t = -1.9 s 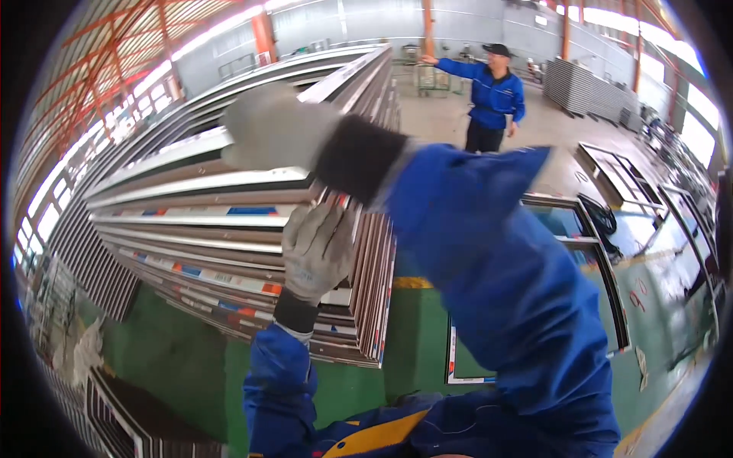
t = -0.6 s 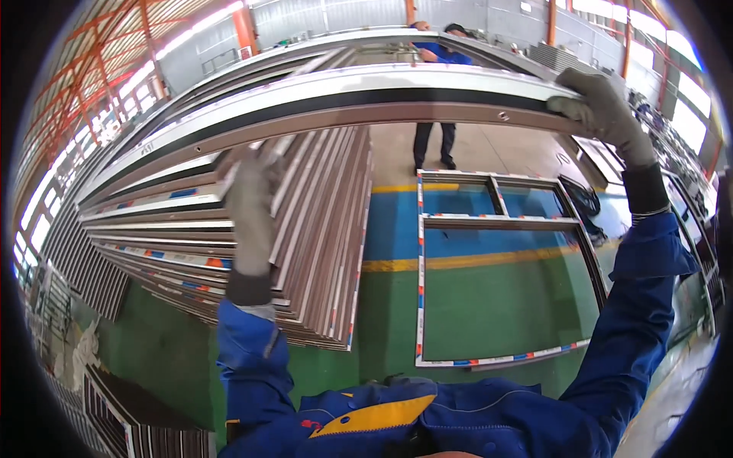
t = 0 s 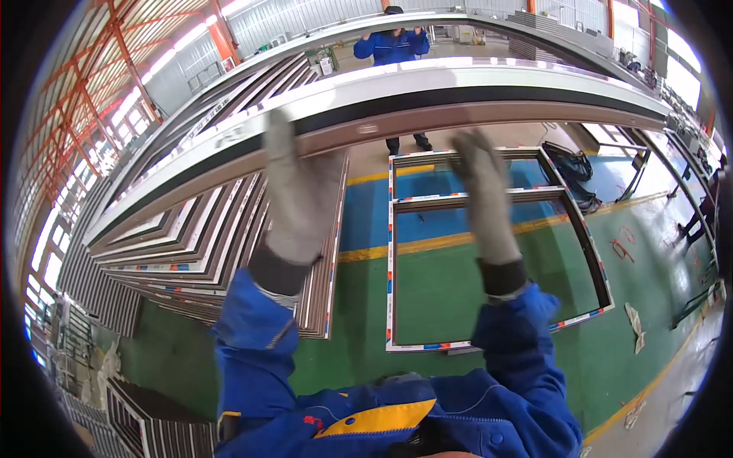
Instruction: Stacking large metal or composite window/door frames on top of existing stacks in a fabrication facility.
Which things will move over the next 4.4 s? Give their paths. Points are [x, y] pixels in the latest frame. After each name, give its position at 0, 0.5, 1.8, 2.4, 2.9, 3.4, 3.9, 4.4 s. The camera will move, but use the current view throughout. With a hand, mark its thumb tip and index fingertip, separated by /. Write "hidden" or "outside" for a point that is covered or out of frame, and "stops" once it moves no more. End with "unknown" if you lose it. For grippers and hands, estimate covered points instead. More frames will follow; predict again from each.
brown window frame with white tape: [384, 74] [406, 139] [541, 245] [534, 262] [493, 265] [442, 280] [442, 221] [442, 221]
left hand: [282, 119]/[302, 95] [242, 217]/[237, 178] [446, 345]/[454, 329] [440, 354]/[450, 340] [448, 342]/[442, 329] [385, 346]/[377, 353] [382, 352]/[378, 356] [322, 373]/[326, 375]
right hand: [477, 150]/[472, 131] [580, 197]/[562, 175] [547, 312]/[547, 314] [538, 328]/[539, 330] [552, 328]/[550, 330] [499, 341]/[498, 343] [486, 350]/[481, 353] [398, 356]/[398, 350]

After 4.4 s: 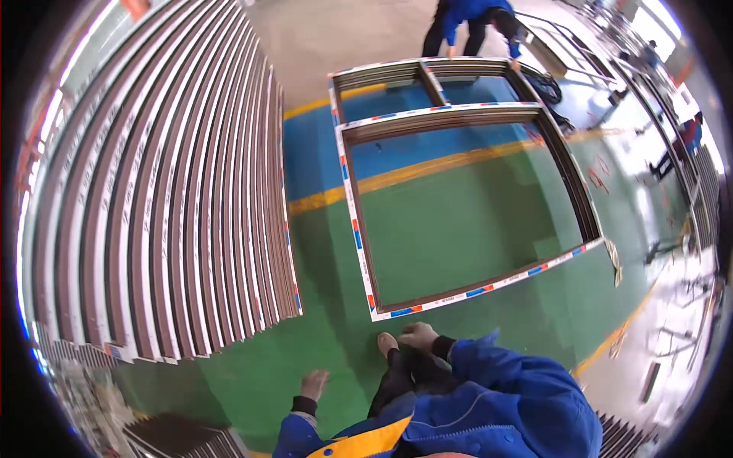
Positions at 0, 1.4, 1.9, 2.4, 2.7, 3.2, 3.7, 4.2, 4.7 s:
brown window frame with white tape: hidden [81, 177] [81, 177] [63, 180] [70, 164] [70, 162] [71, 152] [176, 59] [369, 9]
left hand: [326, 370]/[330, 369] [305, 369]/[304, 362] [125, 368]/[100, 358] [91, 319]/[80, 309] [93, 323]/[84, 315] stops
right hand: [406, 341]/[404, 332] [419, 301]/[420, 294] unknown

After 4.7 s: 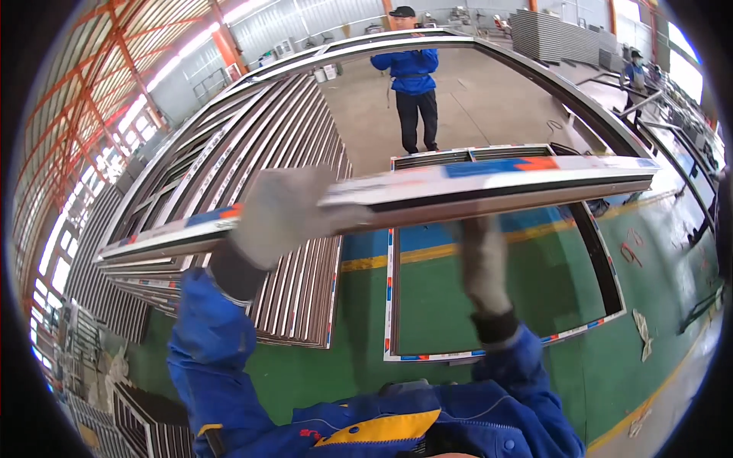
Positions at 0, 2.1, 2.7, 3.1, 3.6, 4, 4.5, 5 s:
brown window frame with white tape: [378, 126] [520, 278] [509, 277] [455, 288] [442, 276] [456, 273] [451, 267] [418, 240]
left hand: [355, 227]/[315, 199] [444, 368]/[447, 361] [449, 365]/[445, 355] [372, 349]/[349, 342] [358, 360]/[352, 361] [365, 367]/[356, 369] [365, 366]/[360, 371] [329, 360]/[327, 364]
right hand: [496, 237]/[487, 201] [557, 333]/[558, 336] [553, 340]/[552, 343] [520, 353]/[517, 354] [504, 357]/[503, 358] [499, 357]/[499, 359] [494, 357]/[493, 361] [404, 390]/[413, 390]

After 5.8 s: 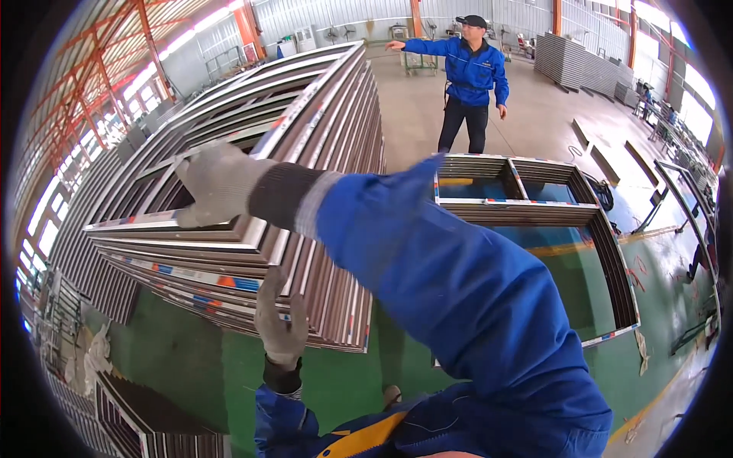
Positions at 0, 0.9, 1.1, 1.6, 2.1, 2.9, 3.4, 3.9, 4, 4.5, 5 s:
brown window frame with white tape: [235, 132] [242, 131] [339, 121] [578, 153] [646, 197] [643, 246] [603, 268] [595, 275] [593, 272] [571, 256] [509, 261]
left hand: [297, 295]/[278, 268] [278, 275]/[273, 242] [268, 243]/[284, 216] [516, 230]/[503, 202] [548, 287]/[544, 248] [535, 339]/[535, 329] [510, 362]/[514, 355] [509, 370]/[513, 363] [508, 370]/[511, 362] [471, 339]/[459, 326] [433, 356]/[431, 361]
right hand: [201, 222]/[201, 180] [331, 186]/[360, 165] [493, 191]/[506, 166] [678, 239]/[686, 228] [648, 252]/[632, 230] [626, 296]/[625, 299] [598, 335]/[596, 338] [596, 342]/[594, 344] [595, 340]/[594, 343] [576, 352]/[576, 354] [537, 363]/[533, 364]

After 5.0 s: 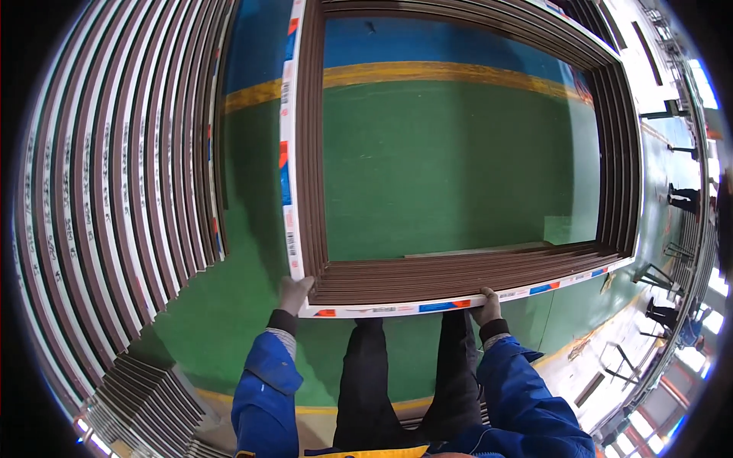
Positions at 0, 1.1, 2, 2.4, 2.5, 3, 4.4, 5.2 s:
brown window frame with white tape: [452, 149] [426, 184] [464, 76] stops
left hand: [314, 278]/[313, 284] [310, 288]/[313, 283] [266, 370]/[284, 363] outside/[126, 438] unknown
right hand: [486, 290]/[480, 286] [474, 285]/[468, 285] [417, 317]/[411, 305] unknown

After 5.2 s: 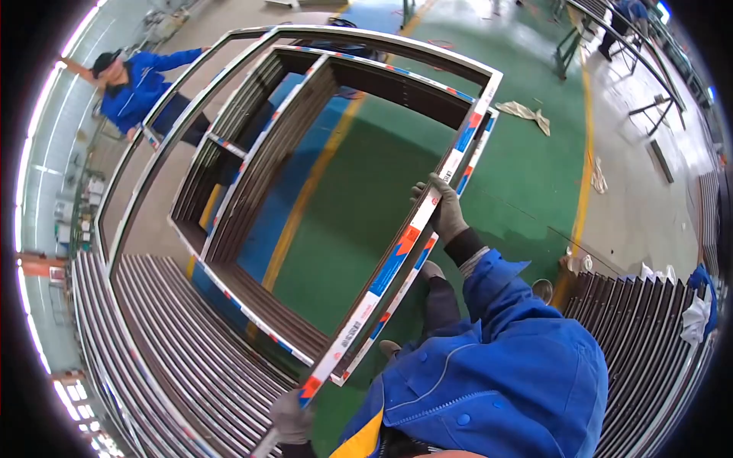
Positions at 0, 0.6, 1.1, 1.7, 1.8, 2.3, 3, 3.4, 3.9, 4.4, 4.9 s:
brown window frame with white tape: [286, 218] [361, 173] [369, 191] [317, 230] [307, 250] [297, 310] [313, 296] [245, 312] stops
brown window frame with white tape: hidden hidden hidden hidden hidden hidden hidden outside outside outside [152, 441]
left hand: [312, 397]/[302, 395] [389, 326]/[384, 320] [397, 326]/[392, 318] [347, 346]/[329, 346] [323, 361]/[308, 374] [341, 379]/[344, 381] [341, 397]/[348, 395] [329, 434]/[333, 431] outside outside outside
right hand: [438, 176]/[429, 180] [459, 189]/[461, 193] [464, 195]/[466, 197] [453, 223]/[454, 224] [449, 241]/[448, 242] [408, 296]/[409, 298] [403, 302]/[406, 309] [338, 348]/[339, 345] outside outside [191, 428]/[160, 426]

